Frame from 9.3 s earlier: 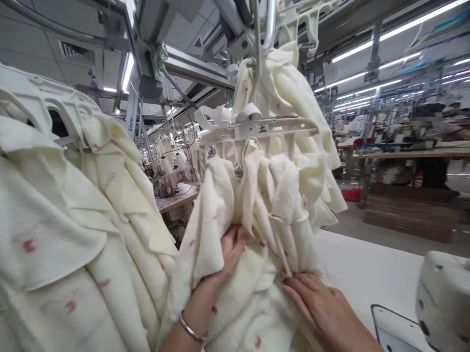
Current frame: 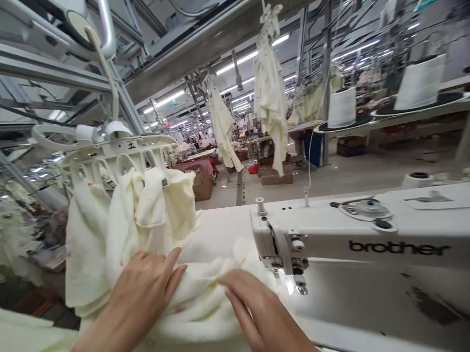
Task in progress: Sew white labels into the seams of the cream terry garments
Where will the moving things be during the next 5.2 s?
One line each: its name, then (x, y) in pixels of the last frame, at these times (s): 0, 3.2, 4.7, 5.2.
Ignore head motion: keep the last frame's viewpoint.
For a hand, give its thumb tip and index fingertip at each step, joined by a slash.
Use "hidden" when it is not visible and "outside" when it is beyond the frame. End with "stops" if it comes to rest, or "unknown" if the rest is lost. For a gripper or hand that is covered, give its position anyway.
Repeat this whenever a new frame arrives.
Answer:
cream terry garment: (187, 288) (166, 253) (199, 272) (201, 274)
small white label: hidden (286, 319) (271, 290) (265, 286)
left hand: (181, 261)/(177, 255) (289, 312)/(275, 319) (264, 276)/(269, 283) (260, 276)/(264, 282)
right hand: (218, 270)/(207, 266) (292, 312)/(303, 340) (297, 345)/(287, 320) (296, 341)/(286, 323)

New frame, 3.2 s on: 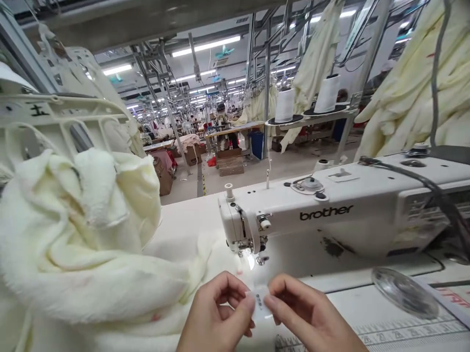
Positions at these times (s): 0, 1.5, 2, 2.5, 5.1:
cream terry garment: (110, 274) (160, 285) (161, 288) (148, 297) hidden
small white label: (260, 300) (237, 273) (232, 270) hidden hidden
left hand: (265, 295)/(249, 304) (231, 261)/(235, 266) (227, 262)/(230, 267) (212, 270)/(220, 256) unknown
right hand: (265, 292)/(273, 313) (262, 313)/(252, 294) (261, 311)/(251, 297) (262, 320)/(259, 324) unknown

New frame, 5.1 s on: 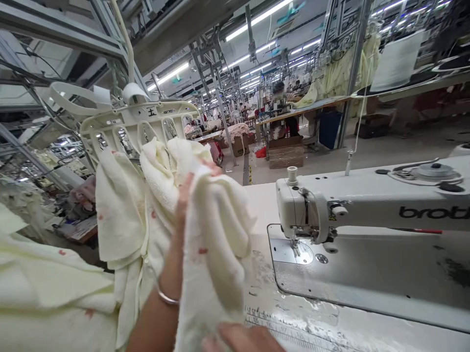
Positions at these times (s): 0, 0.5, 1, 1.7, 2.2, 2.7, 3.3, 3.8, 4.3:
cream terry garment: hidden (142, 280) (141, 226) (141, 226) (141, 226) (141, 226) (141, 226) (141, 226) hidden
cream terry garment: (162, 200) (162, 200) (208, 280) (201, 262) (228, 272) (200, 264) (215, 246) (217, 252) (214, 250)

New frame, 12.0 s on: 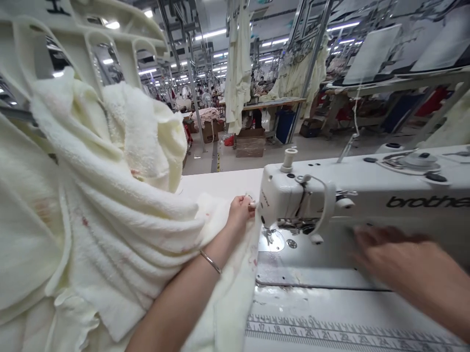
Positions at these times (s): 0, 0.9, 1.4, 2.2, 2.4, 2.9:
cream terry garment: (151, 244) (179, 244) (189, 250) (195, 245) stops
left hand: (249, 193)/(252, 196) (258, 240)/(260, 244) (251, 221)/(258, 221) (268, 245)/(268, 249) stops
right hand: (341, 246)/(347, 243) (271, 311)/(256, 292) (303, 294)/(283, 279) (305, 275)/(282, 257) stops

